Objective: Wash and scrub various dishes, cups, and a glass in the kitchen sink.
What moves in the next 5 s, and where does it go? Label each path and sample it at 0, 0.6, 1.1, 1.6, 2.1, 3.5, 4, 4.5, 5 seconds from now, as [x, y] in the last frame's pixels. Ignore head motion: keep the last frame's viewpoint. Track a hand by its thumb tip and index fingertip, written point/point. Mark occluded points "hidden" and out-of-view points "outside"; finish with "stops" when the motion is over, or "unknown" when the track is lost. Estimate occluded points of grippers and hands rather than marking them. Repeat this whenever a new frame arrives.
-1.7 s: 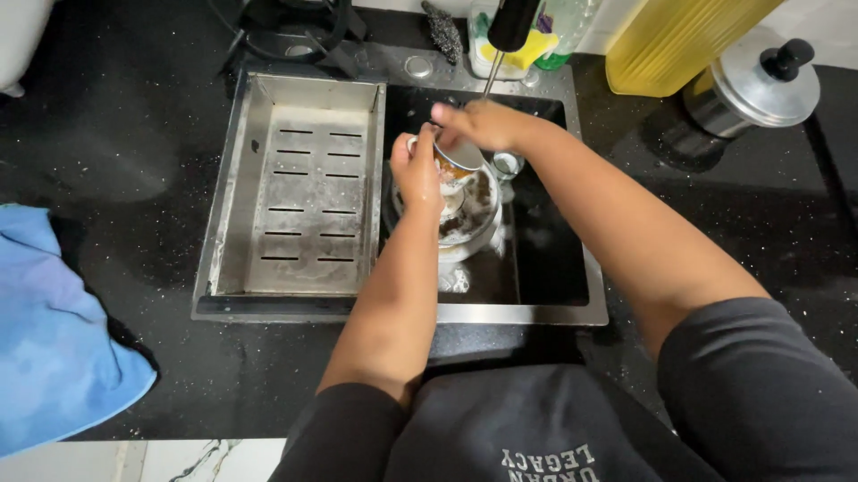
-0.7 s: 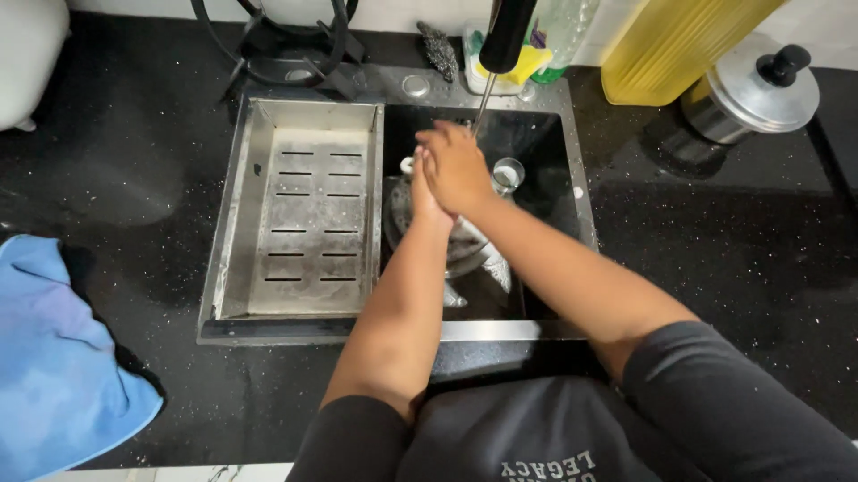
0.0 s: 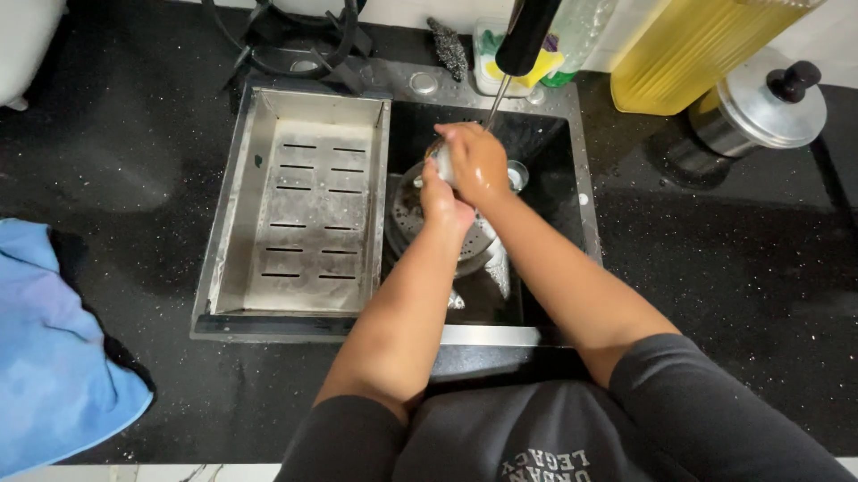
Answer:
white patterned ceramic cup: [442, 161] [455, 165] [471, 164] [472, 170] [474, 166] [479, 170] [471, 165] [454, 163] [451, 144]
left hand: [429, 161]/[457, 145] [431, 148]/[454, 148] [448, 145]/[469, 150] [451, 148]/[467, 158] [453, 146]/[463, 152] [455, 144]/[475, 152] [446, 155]/[463, 145] [426, 162]/[448, 161] [436, 169]/[463, 159]
right hand: [456, 132]/[444, 132] [444, 159]/[464, 152] [466, 212]/[465, 190] [476, 221]/[456, 182] [455, 223]/[435, 174] [492, 201]/[464, 181] [458, 124]/[462, 142] [441, 176]/[444, 134] [444, 186]/[444, 123]

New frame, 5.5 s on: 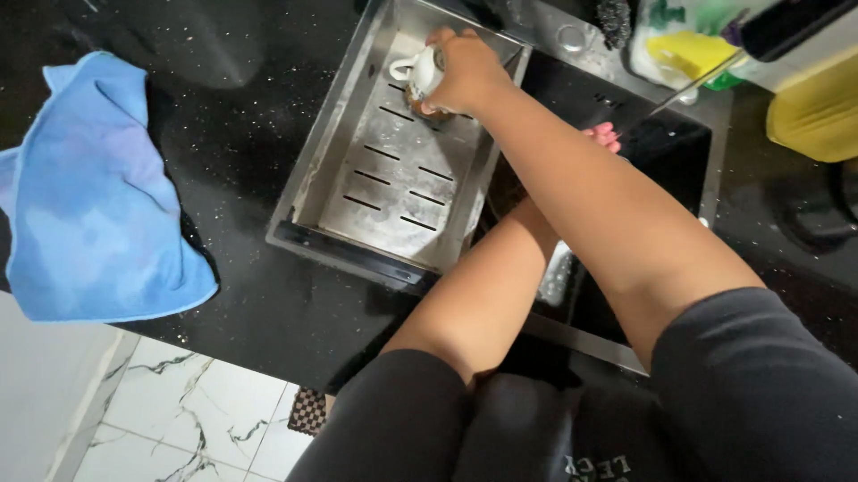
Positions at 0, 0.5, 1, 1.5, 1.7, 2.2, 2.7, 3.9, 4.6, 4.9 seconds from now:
white patterned ceramic cup: [426, 78] [455, 47] stops
clear glass mug: hidden hidden hidden [579, 178] [587, 173] [600, 156] [614, 148] [629, 130] stops
yellow sponge: [690, 55] [690, 55] [690, 55] [690, 55] [690, 55] [690, 55] [690, 55] [681, 133] [613, 157] [641, 134]
left hand: [600, 136]/[604, 128] [539, 121]/[549, 111] [557, 131]/[553, 116] [561, 126]/[561, 119] [586, 125]/[594, 135] [592, 122]/[600, 130] [598, 118]/[603, 123] [604, 101]/[612, 100] [625, 120]/[622, 98] [621, 113]/[618, 87]
right hand: [429, 115]/[431, 39] [562, 100]/[558, 83] [536, 234]/[529, 206] [587, 182]/[578, 179] [619, 169]/[605, 164] outside outside [669, 130]/[694, 122] [610, 199]/[605, 156] [670, 141]/[651, 124]

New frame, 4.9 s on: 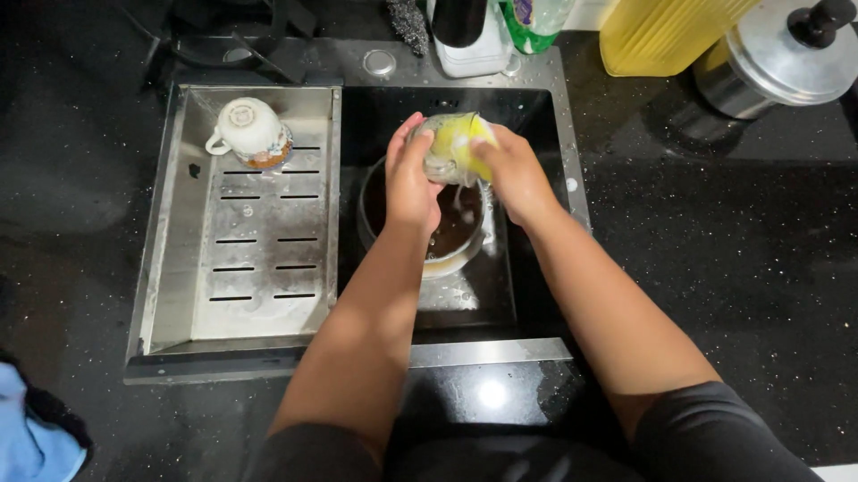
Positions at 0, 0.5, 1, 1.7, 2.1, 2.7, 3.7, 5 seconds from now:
clear glass mug: [449, 149] [461, 166] [463, 165] [463, 167] [454, 152] [456, 160] [450, 149] [453, 147]
yellow sponge: [466, 141] [459, 158] [453, 164] [462, 168] [455, 167] [457, 178] [480, 152] [469, 131]
left hand: [426, 135]/[420, 113] [446, 145]/[444, 128] [446, 145]/[444, 127] [451, 151]/[442, 122] [422, 124]/[462, 133] [428, 129]/[451, 138] [437, 135]/[437, 127] [435, 138]/[448, 119]
right hand: [477, 142]/[461, 132] [470, 184]/[451, 170] [473, 194]/[450, 179] [486, 185]/[452, 158] [448, 184]/[454, 150] [456, 205]/[446, 158] [451, 188]/[453, 145] [454, 176]/[445, 127]

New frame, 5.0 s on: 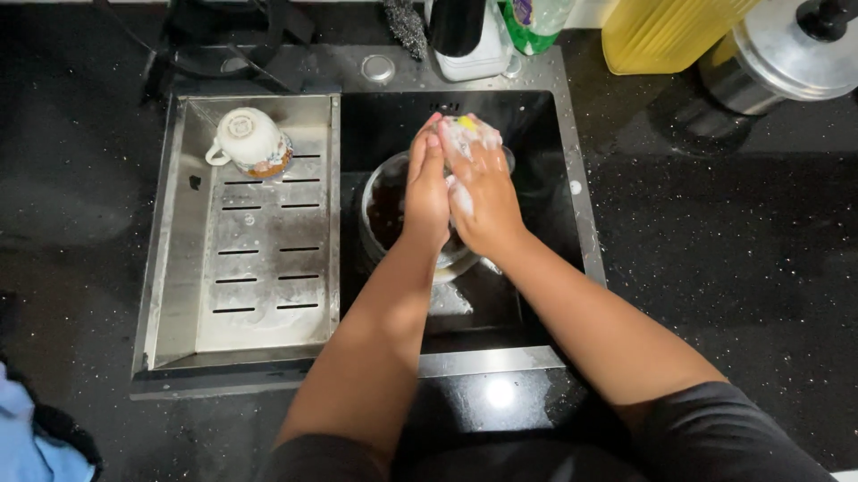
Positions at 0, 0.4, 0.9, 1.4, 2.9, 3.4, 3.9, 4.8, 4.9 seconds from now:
yellow sponge: [468, 129] [466, 124] [472, 115] [488, 124] [507, 122] [471, 131] [463, 129] [497, 120] [489, 131]
left hand: [434, 136]/[447, 115] [439, 138]/[449, 117] [428, 135]/[431, 109] [452, 141]/[429, 104] [441, 141]/[430, 142] [417, 135]/[441, 118] [420, 132]/[454, 126] [398, 133]/[463, 126] [402, 132]/[469, 132]
right hand: [454, 175]/[443, 124] [462, 172]/[450, 118] [454, 167]/[443, 116] [469, 147]/[479, 92] [489, 135]/[506, 91] [449, 173]/[468, 107] [470, 155]/[464, 111] [517, 117]/[496, 98] [492, 132]/[483, 105]

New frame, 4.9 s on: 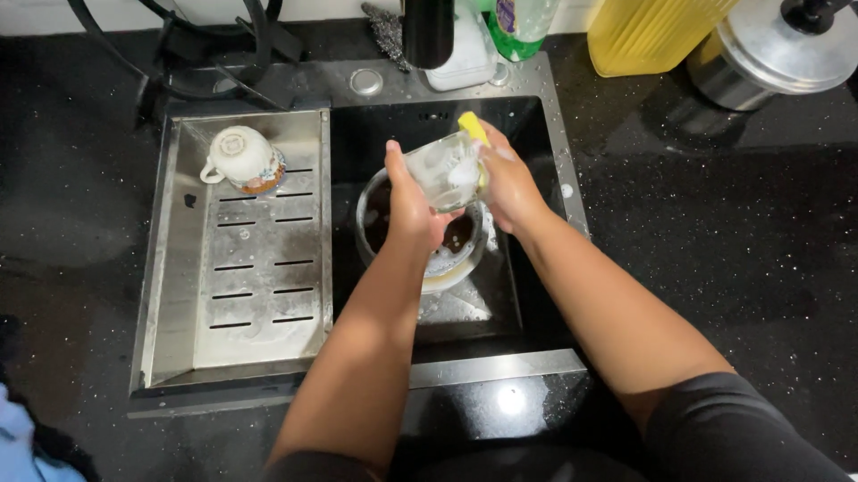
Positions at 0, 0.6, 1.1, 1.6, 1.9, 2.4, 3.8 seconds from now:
clear glass mug: [445, 171] [451, 176] [441, 170] [400, 159] [394, 160] [401, 161] [464, 174]
yellow sponge: [475, 141] [497, 166] [485, 142] [416, 158] [417, 188] [448, 173] [471, 172]
left hand: [389, 146]/[455, 143] [462, 156]/[438, 135] [419, 146]/[447, 139] [365, 157]/[408, 139] [356, 159]/[409, 143] [372, 153]/[409, 140] [506, 205]/[436, 126]
right hand: [477, 141]/[468, 116] [511, 128]/[481, 125] [487, 141]/[475, 122] [434, 187]/[411, 158] [423, 212]/[416, 194] [442, 190]/[439, 173] [481, 195]/[475, 156]

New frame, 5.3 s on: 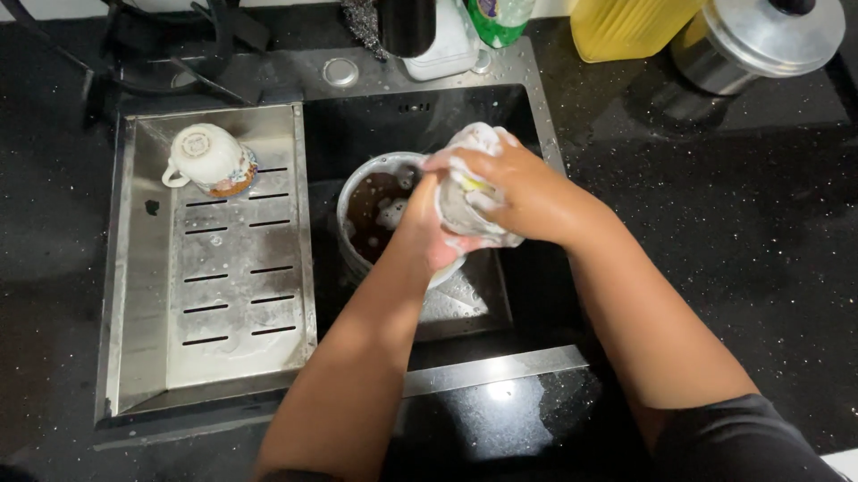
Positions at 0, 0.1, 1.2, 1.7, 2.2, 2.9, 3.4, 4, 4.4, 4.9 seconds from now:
clear glass mug: [466, 208] [469, 208] [458, 193] [451, 184] [458, 192] [477, 208] [429, 173] [418, 177] [431, 213] [421, 200]
yellow sponge: [473, 183] [480, 198] [477, 155] [466, 174] [473, 200] [505, 159] [448, 144] [451, 67] [373, 103] [373, 103]
left hand: [447, 149]/[492, 151] [450, 154]/[491, 154] [439, 158]/[452, 143] [421, 152]/[440, 139] [435, 154]/[449, 150] [465, 171]/[483, 177] [427, 148]/[414, 135] [403, 171]/[392, 167] [407, 218]/[396, 209] [377, 203]/[376, 184]
right hand: [482, 213]/[429, 167] [475, 196]/[444, 158] [477, 165]/[500, 114] [469, 191]/[464, 145] [482, 200]/[460, 198] [488, 179]/[484, 165] [470, 187]/[448, 150] [455, 96]/[469, 57] outside unknown

